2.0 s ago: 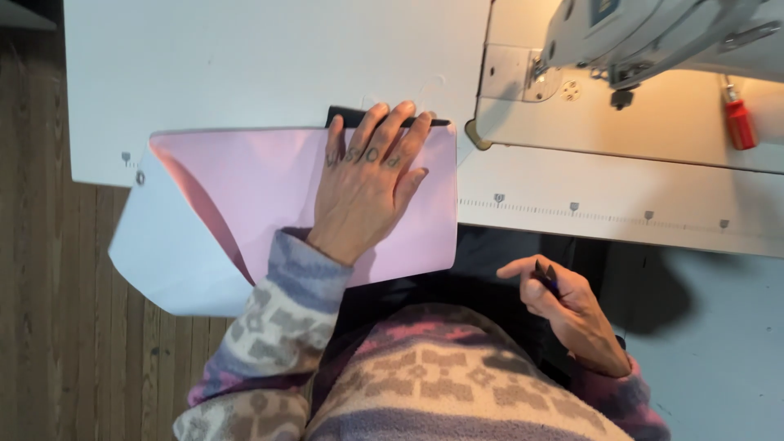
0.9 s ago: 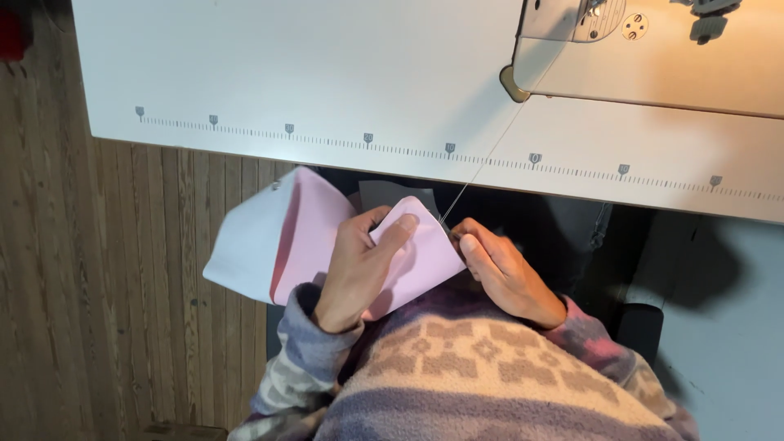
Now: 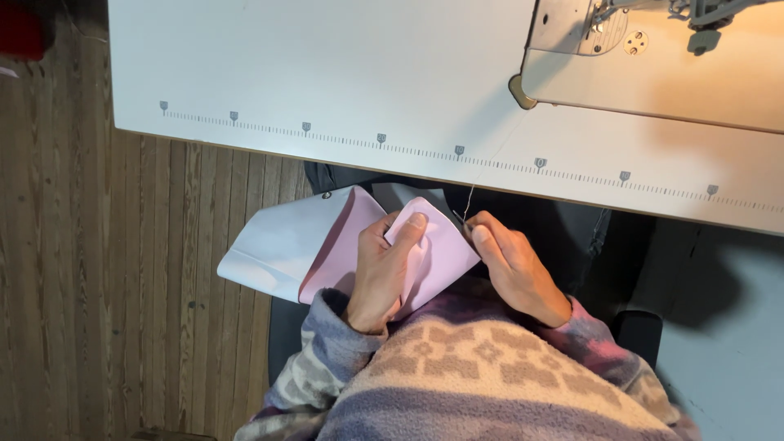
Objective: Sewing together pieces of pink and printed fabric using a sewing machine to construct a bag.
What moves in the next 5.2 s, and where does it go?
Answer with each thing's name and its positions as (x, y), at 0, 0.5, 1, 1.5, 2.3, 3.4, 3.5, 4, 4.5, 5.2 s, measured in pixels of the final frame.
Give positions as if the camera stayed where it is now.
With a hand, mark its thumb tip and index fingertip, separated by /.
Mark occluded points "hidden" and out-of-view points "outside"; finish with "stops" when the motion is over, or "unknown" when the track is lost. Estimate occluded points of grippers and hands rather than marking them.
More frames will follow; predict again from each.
pink and white printed fabric bag: (349, 249) (329, 277) outside outside outside (247, 319) (249, 316) (271, 309) (245, 271) (185, 395)
blue thread snips: (464, 224) (627, 103) (487, 167) (487, 167) (487, 167) (487, 167) (487, 167) (487, 167) (487, 167) (541, 43)
loose white thread: hidden hidden outside outside hidden (341, 194) (349, 136) (324, 195) hidden hidden
left hand: (418, 218)/(433, 220) (314, 342)/(329, 323) outside outside outside (283, 223)/(277, 215) (280, 222)/(276, 211) (320, 215)/(314, 203) (394, 214)/(401, 193) (236, 250)/(236, 234)
right hand: (480, 226)/(471, 241) (624, 130)/(667, 72) (377, 331)/(336, 330) (287, 423)/(210, 337) (137, 415)/(43, 412) (340, 31)/(349, 61) outside/(380, 13) (348, 234)/(335, 173) (416, 206)/(414, 211) (551, 51)/(572, 46)

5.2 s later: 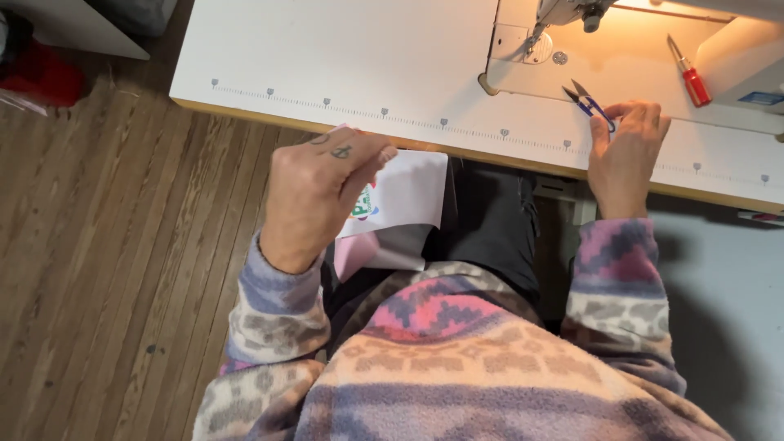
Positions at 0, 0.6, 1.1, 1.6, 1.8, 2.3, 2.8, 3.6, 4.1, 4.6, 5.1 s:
blue thread snips: (592, 107) (636, 105) (435, 194) (435, 192) (432, 194) (439, 185) (437, 187) (436, 218) (443, 190) (449, 179) (615, 96)
loose white thread: hidden (368, 183) (367, 190) (383, 209) (388, 217) (399, 228) (398, 234) (392, 223) (418, 224) (419, 262) outside
left hand: (390, 154)/(392, 144) (380, 165)/(388, 161) (376, 171)/(382, 164) (392, 191)/(398, 184) (396, 203)/(404, 193) (404, 216)/(407, 207) (405, 231)/(406, 223) (397, 216)/(400, 206) (408, 247)/(411, 238) (397, 260)/(395, 253) outside
right hand: (595, 120)/(611, 118) (668, 108)/(617, 124) (444, 185)/(432, 221) (446, 181)/(426, 215) (438, 187)/(428, 218) (446, 183)/(441, 212) (447, 183)/(446, 215) (441, 207)/(444, 246) (449, 184)/(446, 215) (453, 177)/(451, 204) (625, 101)/(608, 130)

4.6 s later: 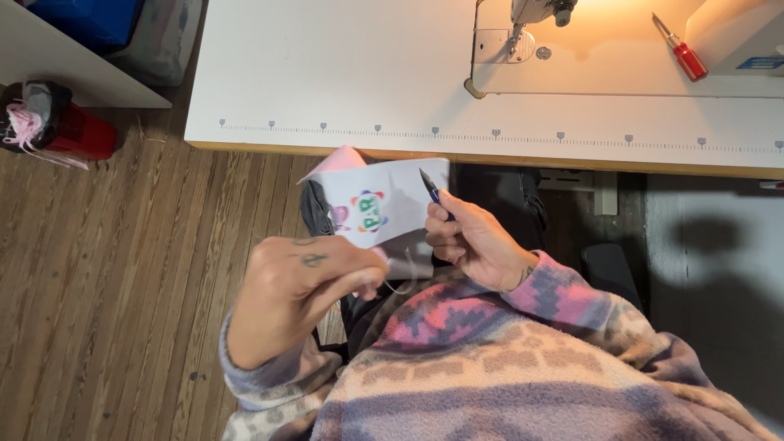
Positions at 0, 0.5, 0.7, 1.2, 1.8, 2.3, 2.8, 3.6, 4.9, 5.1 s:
pink and white printed fabric bag: (377, 214) (377, 214) (377, 214) (377, 214) (377, 214) (377, 214) (377, 214) (377, 214) (40, 324) (80, 346)
blue thread snips: (435, 194) (601, 101) (666, 90) (587, 118) (486, 192) (479, 213) (510, 161) hidden hidden hidden
loose white thread: (402, 277) (0, 216) hidden hidden hidden hidden hidden hidden hidden hidden
left hand: (379, 276)/(379, 269) (8, 239)/outside (7, 257)/outside (321, 158)/(302, 112) (472, 209)/(463, 162) (471, 224)/(463, 213) (210, 146)/(214, 138) (225, 218)/(181, 179) outside outside
right hand: (445, 190)/(445, 217) (614, 105)/(598, 134) (670, 98)/(655, 139) (612, 118)/(589, 161) (513, 168)/(459, 183) (507, 179)/(446, 194) (547, 146)/(492, 182) (716, 183)/(721, 204) (325, 245)/(320, 217) (318, 236)/(319, 234)

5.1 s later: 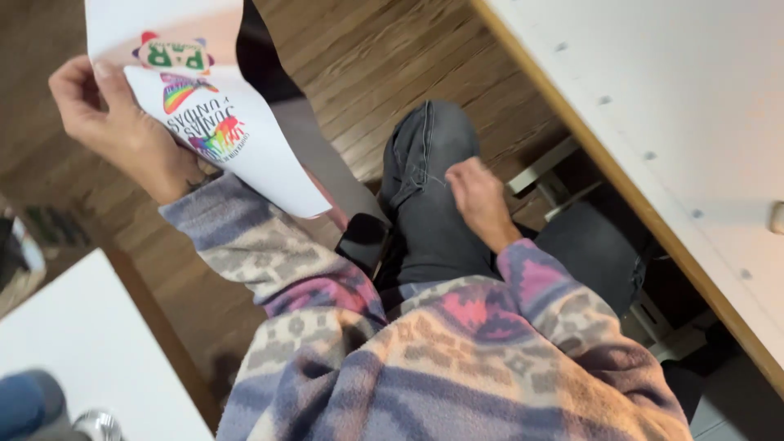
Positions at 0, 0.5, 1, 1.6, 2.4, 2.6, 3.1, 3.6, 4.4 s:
pink and white printed fabric bag: (214, 104) (164, 148) (194, 154) (261, 148) (245, 186) (241, 169) (224, 128) (199, 106) (157, 45)
left hand: (96, 67)/(100, 68) (52, 148)/(58, 156) (87, 140)/(90, 145) (247, 176)/(245, 177) (279, 163)/(276, 170) (269, 141)/(267, 148) (261, 122)/(248, 118) (238, 96)/(218, 87) (251, 62)/(224, 49)
right hand: (447, 181)/(448, 179) (430, 178)/(440, 144) (492, 123)/(488, 129) (378, 145)/(377, 114) (333, 121)/(323, 105) (317, 99)/(303, 85) (277, 41)/(258, 34) (232, 43)/(188, 29) outside/(77, 6)

